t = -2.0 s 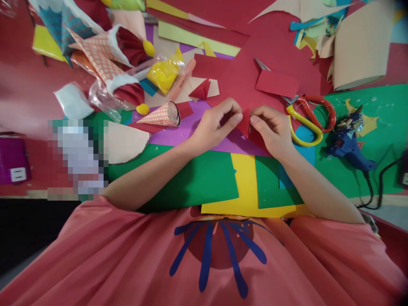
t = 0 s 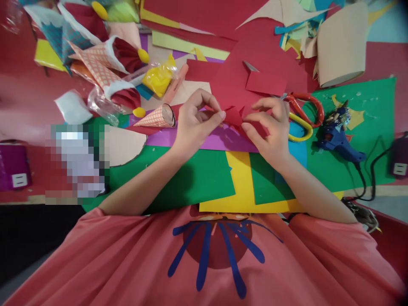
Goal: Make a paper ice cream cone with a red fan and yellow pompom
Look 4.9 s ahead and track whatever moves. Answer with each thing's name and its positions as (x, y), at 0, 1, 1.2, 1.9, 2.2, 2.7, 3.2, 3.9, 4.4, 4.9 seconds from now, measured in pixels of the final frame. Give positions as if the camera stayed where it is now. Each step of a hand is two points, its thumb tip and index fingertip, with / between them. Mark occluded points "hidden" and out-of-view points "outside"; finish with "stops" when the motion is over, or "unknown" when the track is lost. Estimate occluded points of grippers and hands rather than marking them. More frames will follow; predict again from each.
small folded red paper piece: (224, 117) (225, 124) (224, 125) (226, 114) (225, 114) (220, 114) (223, 122) stops
blue hot glue gun: (337, 136) (337, 136) (337, 136) (337, 136) (337, 136) (342, 129) (326, 123) (273, 105) stops
left hand: (230, 112)/(217, 112) (231, 120)/(224, 126) (236, 126)/(230, 127) (231, 117)/(232, 111) (226, 113)/(229, 105) (227, 112)/(216, 114) (231, 117)/(221, 124) stops
right hand: (242, 123)/(242, 124) (241, 126)/(242, 129) (241, 127)/(242, 129) (257, 123)/(248, 119) (331, 144)/(347, 115) (330, 145)/(351, 130) unknown

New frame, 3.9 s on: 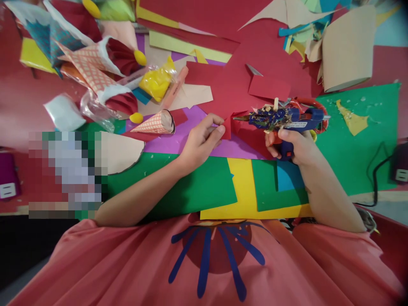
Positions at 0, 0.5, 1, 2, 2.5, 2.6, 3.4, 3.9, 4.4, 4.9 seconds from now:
right hand: (274, 130)/(271, 142) (273, 129)/(273, 142) (273, 129)/(274, 142) (272, 130)/(275, 145) (271, 132)/(275, 146) (270, 133)/(274, 147) (269, 135)/(275, 149) (269, 135)/(275, 149) (268, 137)/(275, 150) (266, 139)/(275, 151)

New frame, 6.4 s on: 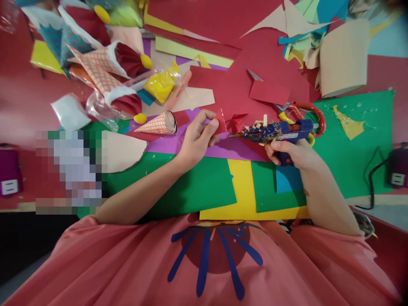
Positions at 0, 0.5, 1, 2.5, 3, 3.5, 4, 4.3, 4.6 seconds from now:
small folded red paper piece: (221, 122) (221, 122) (222, 124) (223, 128) (227, 133) (230, 137) stops
pleated red paper fan: (237, 122) (237, 122) (237, 122) (242, 130) (242, 132) (239, 138) stops
blue hot glue gun: (279, 133) (314, 135) (356, 138) stops
left hand: (224, 118)/(214, 124) (225, 118)/(214, 124) (228, 119)/(215, 126) (230, 123)/(214, 135) (233, 129)/(217, 139) (232, 134)/(218, 143) stops

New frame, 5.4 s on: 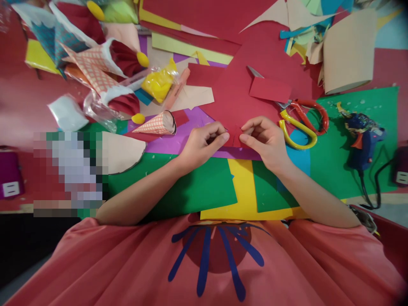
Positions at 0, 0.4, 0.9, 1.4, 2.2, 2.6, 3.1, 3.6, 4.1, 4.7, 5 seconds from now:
right hand: (237, 136)/(243, 131) (237, 137)/(243, 131) (237, 137)/(243, 132) (237, 137)/(242, 131) (237, 136)/(242, 131) (235, 136)/(242, 131) (235, 138)/(238, 132) stops

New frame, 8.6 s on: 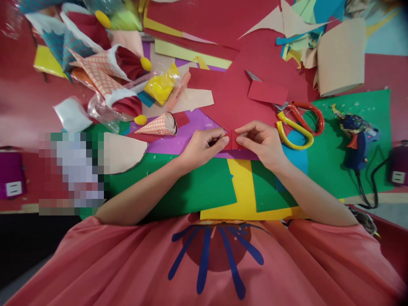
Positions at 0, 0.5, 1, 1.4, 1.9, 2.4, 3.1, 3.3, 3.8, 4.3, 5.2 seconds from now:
pleated red paper fan: (235, 141) (235, 141) (241, 133) (241, 134) (234, 142) (231, 145) (239, 141) (240, 143) (238, 145) (236, 142) (233, 142)
left hand: (228, 137)/(212, 146) (228, 138)/(213, 147) (224, 126)/(220, 140) (225, 133)/(220, 143) (228, 137)/(225, 142) (227, 140)/(227, 141) (229, 135)/(222, 138) (230, 135)/(222, 139) (230, 138)/(221, 134) (232, 146)/(229, 140) (225, 141)/(225, 142)
right hand: (232, 139)/(234, 134) (233, 140)/(234, 135) (239, 132)/(241, 125) (240, 132)/(241, 125) (234, 140)/(234, 135) (231, 143)/(231, 140) (240, 134)/(238, 132) (240, 136)/(238, 132) (239, 137)/(241, 140) (235, 141)/(237, 145) (229, 153)/(231, 132)

